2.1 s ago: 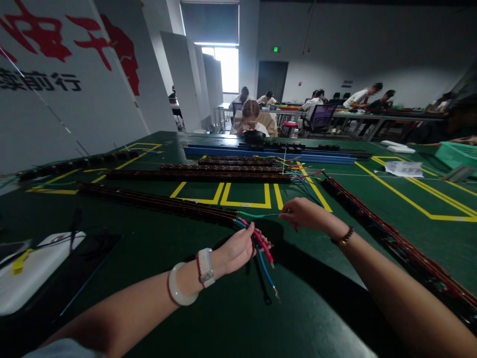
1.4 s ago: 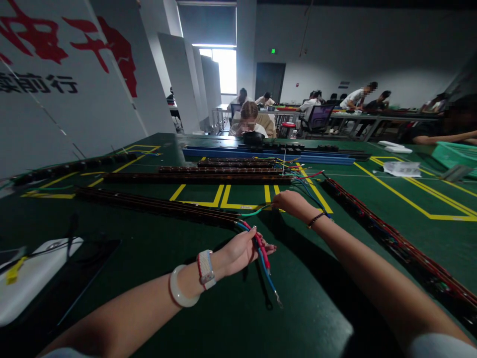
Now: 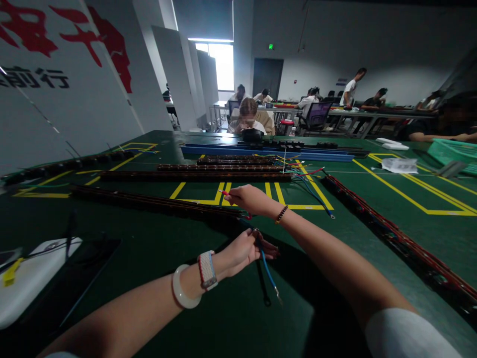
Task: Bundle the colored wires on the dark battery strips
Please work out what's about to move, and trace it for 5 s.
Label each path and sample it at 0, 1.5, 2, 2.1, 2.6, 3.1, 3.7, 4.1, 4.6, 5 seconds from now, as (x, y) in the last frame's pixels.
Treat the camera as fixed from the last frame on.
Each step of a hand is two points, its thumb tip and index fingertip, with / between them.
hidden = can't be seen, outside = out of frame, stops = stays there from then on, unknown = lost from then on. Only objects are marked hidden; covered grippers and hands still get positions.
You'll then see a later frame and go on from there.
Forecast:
left hand: (262, 232)/(265, 235) (249, 238)/(241, 256) (258, 241)/(248, 253) (258, 241)/(248, 253) (256, 240)/(247, 251) (257, 242)/(247, 252) (260, 232)/(258, 241) (260, 225)/(258, 239) (260, 226)/(260, 238) (260, 227)/(265, 235)

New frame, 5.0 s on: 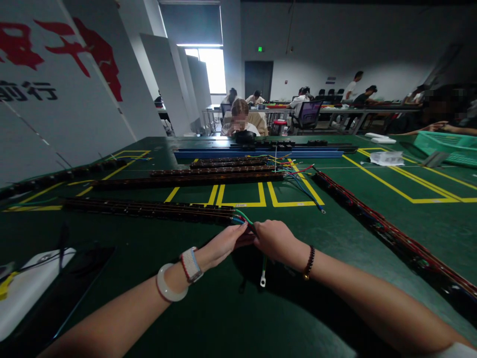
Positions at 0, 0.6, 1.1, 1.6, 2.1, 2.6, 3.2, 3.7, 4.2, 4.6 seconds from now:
right hand: (256, 237)/(258, 237) (253, 237)/(254, 237) (253, 260)/(264, 249) (260, 254)/(265, 249) (268, 232)/(277, 238) (271, 201)/(274, 204) (269, 200)/(271, 199) (257, 234)/(248, 233) (227, 193)/(233, 199) (222, 196)/(223, 204)

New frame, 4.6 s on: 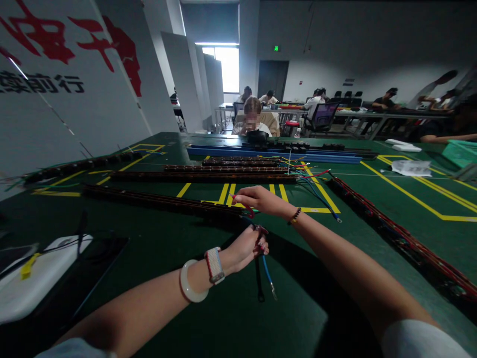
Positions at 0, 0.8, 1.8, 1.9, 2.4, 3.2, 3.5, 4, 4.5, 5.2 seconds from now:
left hand: (262, 230)/(265, 232) (257, 232)/(256, 241) unknown
right hand: (236, 196)/(235, 204) (280, 215)/(276, 206) (249, 255)/(236, 247) (232, 254)/(220, 241) (249, 237)/(253, 218) (267, 225)/(265, 228) (261, 233)/(264, 235) (264, 230)/(264, 235) (272, 229)/(265, 225) (268, 227)/(275, 233)

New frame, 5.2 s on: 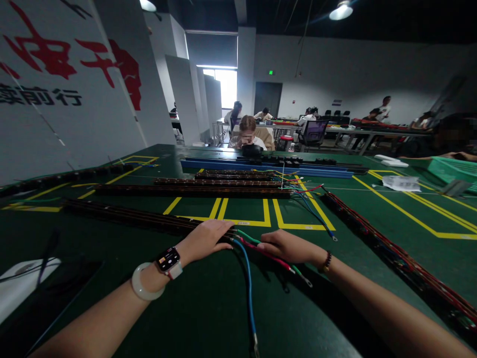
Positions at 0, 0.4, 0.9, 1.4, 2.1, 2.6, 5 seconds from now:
right hand: (259, 249)/(268, 255) (260, 244)/(266, 246) (249, 297)/(253, 273) (255, 281)/(249, 269) (268, 274)/(259, 264) (252, 277)/(259, 261) (253, 256)/(260, 258)

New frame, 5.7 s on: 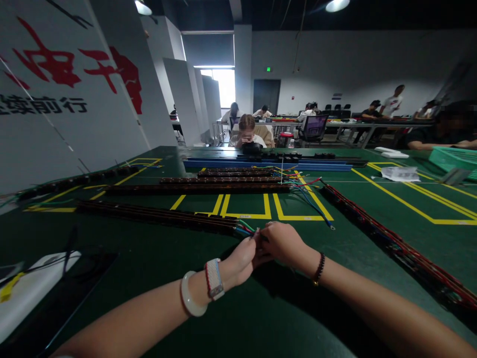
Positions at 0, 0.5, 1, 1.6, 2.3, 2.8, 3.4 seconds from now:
right hand: (262, 237)/(266, 242) (262, 241)/(263, 243) (265, 245)/(276, 257) (274, 217)/(278, 218) (276, 267)/(255, 256) (269, 232)/(263, 230) (224, 210)/(230, 214)

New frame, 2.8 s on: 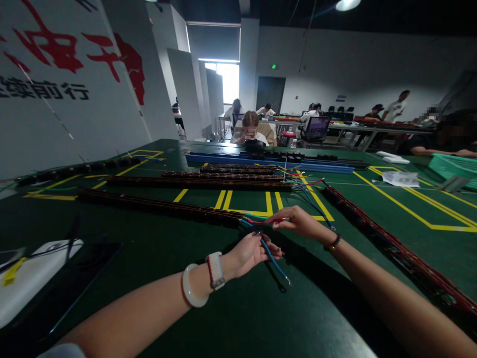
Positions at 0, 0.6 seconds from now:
right hand: (273, 228)/(266, 226) (229, 205)/(234, 209)

